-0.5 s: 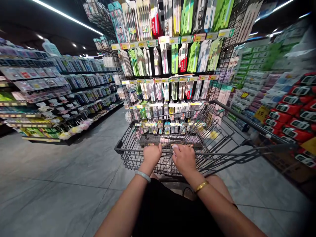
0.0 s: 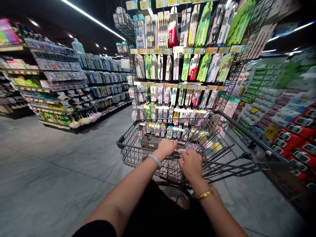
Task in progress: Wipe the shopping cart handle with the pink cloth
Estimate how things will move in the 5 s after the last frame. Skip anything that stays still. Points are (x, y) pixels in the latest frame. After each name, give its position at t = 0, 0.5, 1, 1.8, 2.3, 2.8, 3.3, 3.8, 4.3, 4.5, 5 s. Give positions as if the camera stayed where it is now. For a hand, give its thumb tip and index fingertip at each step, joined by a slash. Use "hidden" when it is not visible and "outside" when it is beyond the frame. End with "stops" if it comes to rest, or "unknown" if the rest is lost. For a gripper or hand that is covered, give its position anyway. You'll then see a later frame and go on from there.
pink cloth: (181, 152) (175, 151) (177, 151) (210, 155) (213, 159) (198, 158) (189, 155) (187, 160) (185, 164) (184, 169) (195, 168)
left hand: (176, 142)/(171, 149) (176, 146)/(172, 149) (174, 147)/(171, 149) (175, 147)/(171, 149) (176, 147)/(170, 149) (176, 147)/(171, 149) (176, 147)/(171, 149) (176, 147)/(171, 149) (176, 146)/(170, 149) (175, 146)/(170, 149) (196, 151)/(191, 154)
right hand: (186, 158)/(183, 153) (177, 155)/(175, 152) (181, 158)/(177, 155) (210, 160)/(205, 156) (208, 163)/(204, 163) (193, 161)/(190, 163) (182, 161)/(180, 163) (180, 169)/(178, 170) (177, 174)/(175, 176) (179, 177)/(177, 180) (192, 174)/(189, 177)

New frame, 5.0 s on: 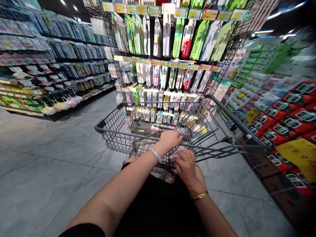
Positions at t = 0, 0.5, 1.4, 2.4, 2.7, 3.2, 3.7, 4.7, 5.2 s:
pink cloth: (179, 152) (202, 142) (223, 144) (236, 147) (215, 154) (192, 157) (181, 155) (205, 141) (207, 141)
dark wire shopping cart: (165, 132) (162, 130) (160, 128) (172, 129) (175, 127) (172, 125) (171, 124) (176, 122) (171, 124)
left hand: (182, 136)/(176, 139) (183, 136)/(175, 140) (183, 136)/(174, 141) (207, 144)/(194, 145) (212, 145)/(195, 148) (206, 140)/(189, 145) (205, 140)/(187, 144) (203, 140)/(188, 143) (194, 141)/(187, 144)
right hand: (175, 158)/(173, 161) (194, 152)/(190, 152) (212, 152)/(207, 152) (234, 152)/(227, 150) (212, 157)/(206, 157) (190, 156)/(187, 158) (172, 160)/(173, 161) (199, 146)/(194, 146) (202, 144)/(199, 144)

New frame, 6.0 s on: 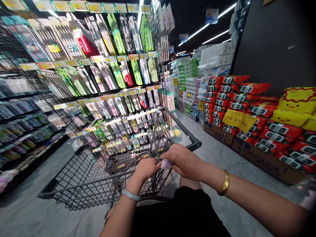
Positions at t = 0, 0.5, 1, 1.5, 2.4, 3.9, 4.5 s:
pink cloth: (166, 164) (170, 167) (165, 150) (167, 159) (162, 166) (181, 143) (192, 155)
dark wire shopping cart: (127, 161) (127, 167) (132, 168) (133, 167) (132, 172) (130, 172) (129, 169)
left hand: (162, 162)/(156, 168) (164, 176)/(156, 183) (176, 160)/(170, 154) (175, 165)/(170, 157) (174, 169)/(171, 160) (175, 174)/(166, 157) (204, 184)/(192, 178)
right hand: (173, 162)/(162, 158) (170, 157)/(167, 158) (170, 148)/(166, 150) (168, 154)/(166, 154) (166, 161)/(163, 160) (188, 148)/(184, 146) (196, 155)/(194, 157)

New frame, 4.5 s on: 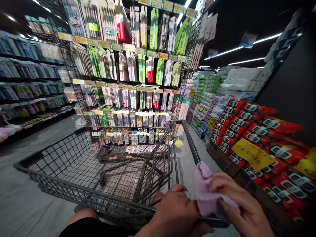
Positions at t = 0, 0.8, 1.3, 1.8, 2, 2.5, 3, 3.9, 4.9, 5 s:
pink cloth: (208, 190) (194, 166) (185, 171) (171, 173) (162, 174) (131, 184) (119, 201) outside (87, 219) (69, 235)
dark wire shopping cart: (123, 172) (126, 168) (135, 170) (135, 166) (133, 164) (113, 165) (90, 204) (59, 213) (6, 233) outside
left hand: (214, 236)/(195, 215) (191, 222)/(180, 227) outside outside (145, 232)/outside (77, 236)/outside outside unknown
right hand: (215, 193)/(211, 194) (202, 171)/(197, 175) (192, 181)/(187, 181) (178, 180)/(174, 181) (167, 181)/(165, 182) (138, 192)/(135, 190) (112, 221)/(114, 219) outside (72, 228)/(88, 227) outside

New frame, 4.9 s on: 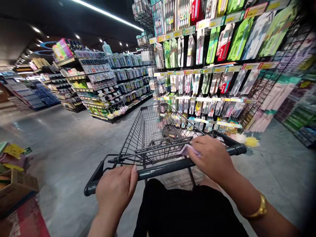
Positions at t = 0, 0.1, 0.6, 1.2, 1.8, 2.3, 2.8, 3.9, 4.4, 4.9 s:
pink cloth: (188, 151) (182, 153) (182, 155) (190, 162) (187, 150) (170, 184) (151, 175) (140, 158) (132, 166) (128, 164)
dark wire shopping cart: (159, 140) (156, 139) (153, 141) (150, 141) (143, 141) (140, 139) (135, 145) (129, 146) (128, 152) (127, 147)
left hand: (135, 168)/(132, 177) (139, 166)/(136, 177) (153, 166)/(150, 175) (138, 169)/(137, 173) (169, 174)/(168, 172) (137, 182)/(144, 184) (143, 191)/(145, 197) (108, 203)/(109, 183) (92, 202)/(98, 189) (88, 194)/(93, 184)
right hand: (183, 150)/(188, 155) (180, 152)/(184, 157) (182, 159)/(183, 160) (190, 165)/(190, 165) (188, 149)/(195, 159) (176, 177)/(180, 181) (156, 168)/(159, 170) (134, 151)/(143, 156) (126, 154)/(134, 160) (125, 155)/(133, 160)

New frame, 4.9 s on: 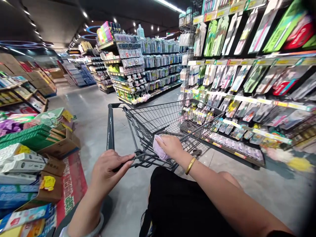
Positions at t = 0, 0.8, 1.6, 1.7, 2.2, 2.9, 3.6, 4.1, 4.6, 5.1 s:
pink cloth: (159, 147) (160, 143) (157, 137) (160, 136) (171, 132) (178, 131) (174, 133) (167, 135) (171, 133) (184, 130)
dark wire shopping cart: (162, 132) (169, 124) (170, 129) (169, 128) (171, 128) (174, 129) (174, 129) (174, 129) (175, 128) (178, 127)
left hand: (131, 162)/(135, 155) (133, 153)/(137, 147) (161, 146)/(157, 149) (159, 146)/(156, 149) (160, 145)/(156, 148) (158, 140)/(149, 147) (163, 138)/(161, 148) (163, 138)/(160, 148) (162, 137)/(160, 147) (168, 134)/(162, 142)
right hand: (158, 139)/(163, 145) (158, 141)/(163, 142) (157, 136)/(161, 137) (159, 141)/(161, 141) (168, 132)/(167, 129) (181, 128)/(179, 127) (173, 134)/(171, 132) (166, 136)/(164, 136) (178, 137)/(173, 135) (195, 132)/(188, 130)

